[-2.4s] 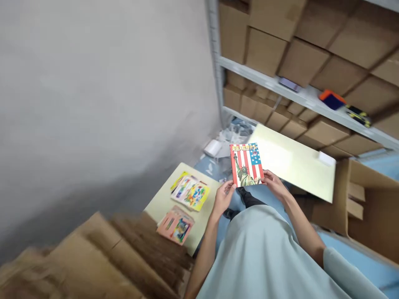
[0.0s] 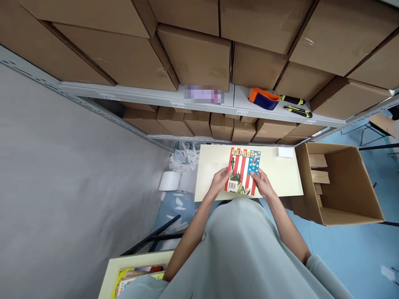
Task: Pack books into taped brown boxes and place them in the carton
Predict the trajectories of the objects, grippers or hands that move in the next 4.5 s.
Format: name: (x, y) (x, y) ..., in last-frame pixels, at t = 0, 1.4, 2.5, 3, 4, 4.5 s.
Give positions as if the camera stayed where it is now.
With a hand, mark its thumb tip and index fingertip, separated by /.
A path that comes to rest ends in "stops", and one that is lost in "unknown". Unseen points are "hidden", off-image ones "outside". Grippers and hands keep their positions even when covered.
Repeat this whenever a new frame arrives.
American flag cover book: (243, 171) (241, 178) (242, 179) (244, 178) stops
left hand: (234, 170)/(233, 169) (230, 175)/(230, 172) (227, 174)/(229, 177) (233, 176)/(232, 170) (232, 170)/(232, 177) (235, 178)/(233, 174)
right hand: (251, 171)/(248, 167) (248, 176)/(246, 173) (249, 183)/(246, 176) (254, 175)/(252, 171) (257, 176)/(252, 177) (254, 180)/(252, 176)

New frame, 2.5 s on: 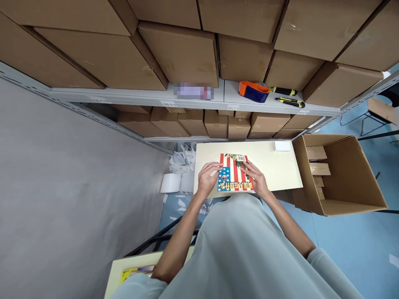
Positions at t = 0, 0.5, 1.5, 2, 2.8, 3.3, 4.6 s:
left hand: (221, 169)/(223, 171) (227, 171)/(226, 165) (225, 165)/(228, 173) (229, 173)/(228, 169) (234, 170)/(233, 166) (230, 171)/(228, 172) (228, 170)/(227, 170)
right hand: (243, 177)/(240, 169) (248, 169)/(247, 165) (252, 170)/(247, 171) (249, 174)/(247, 170) (239, 166)/(238, 164) (245, 170)/(244, 168) (244, 172)/(241, 171)

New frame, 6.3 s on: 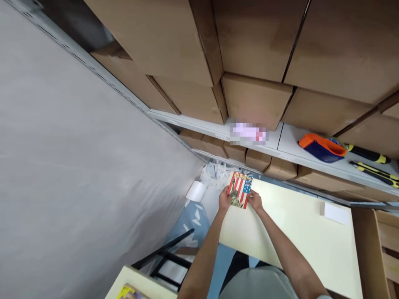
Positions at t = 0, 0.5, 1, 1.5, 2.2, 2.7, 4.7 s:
translucent white foam wrap sheet: (243, 226) (252, 227) (248, 227) (261, 236) (295, 245) (296, 238) (267, 225)
left hand: (230, 194)/(231, 185) (220, 212)/(220, 208) (214, 209)/(217, 210) (224, 220)/(227, 220) (265, 231)/(268, 231) (276, 232)/(275, 228) unknown
right hand: (247, 194)/(245, 191) (282, 225)/(286, 228) (279, 227)/(278, 231) (304, 243)/(306, 245) (371, 267)/(362, 262) (354, 258)/(346, 253) (245, 208)/(242, 198)

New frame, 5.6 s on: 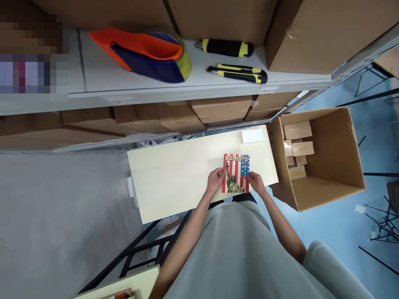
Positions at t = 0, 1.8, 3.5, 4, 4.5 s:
American flag cover book: (236, 174) (255, 167) (231, 172) (226, 177) (211, 184)
translucent white foam wrap sheet: (196, 181) (207, 181) (190, 184) (188, 187) (172, 195)
left hand: (225, 170)/(226, 170) (247, 177)/(246, 169) (218, 178)/(220, 171) (220, 179)/(220, 173) (203, 189)/(206, 189)
right hand: (243, 175)/(244, 177) (263, 164)/(265, 167) unknown

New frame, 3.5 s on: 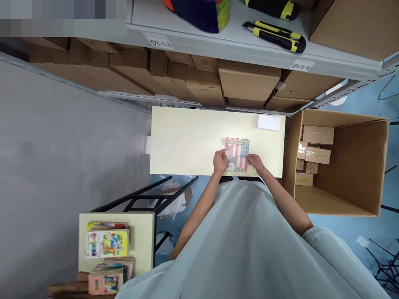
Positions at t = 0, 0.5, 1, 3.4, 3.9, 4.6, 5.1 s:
American flag cover book: (237, 154) (230, 156) (215, 158) (187, 155) (238, 151) (254, 152) (254, 153)
translucent white foam wrap sheet: (196, 154) (192, 155) (170, 156) (157, 150) (188, 148) (200, 149) (189, 148)
left hand: (223, 155)/(226, 150) (224, 156)/(226, 151) (206, 160)/(209, 160) (169, 153)/(174, 150) (225, 151)/(225, 149) (232, 156)/(233, 151) (193, 149)/(194, 146)

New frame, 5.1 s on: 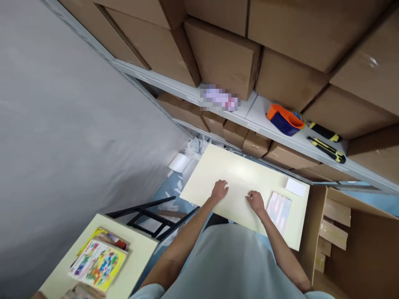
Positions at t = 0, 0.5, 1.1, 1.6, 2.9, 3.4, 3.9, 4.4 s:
translucent white foam wrap sheet: (224, 187) (217, 184) (221, 184) (220, 184) (246, 199) (236, 194) (235, 193) (230, 193)
slim black and yellow utility knife: (327, 149) (327, 149) (327, 149) (327, 149) (326, 154) (287, 217) (271, 205) (270, 201)
left hand: (226, 189)/(227, 185) (219, 184)/(222, 178) (217, 181)/(223, 176) (218, 182)/(223, 177) (273, 196)/(270, 199) (265, 212)/(266, 211) (264, 191)/(262, 193) (265, 191)/(262, 193)
right hand: (248, 197)/(247, 196) (238, 189)/(239, 186) (239, 189)/(239, 185) (238, 190)/(238, 186) (323, 162)/(322, 159) (286, 219)/(288, 219) (268, 209)/(272, 205) (267, 206)/(269, 201)

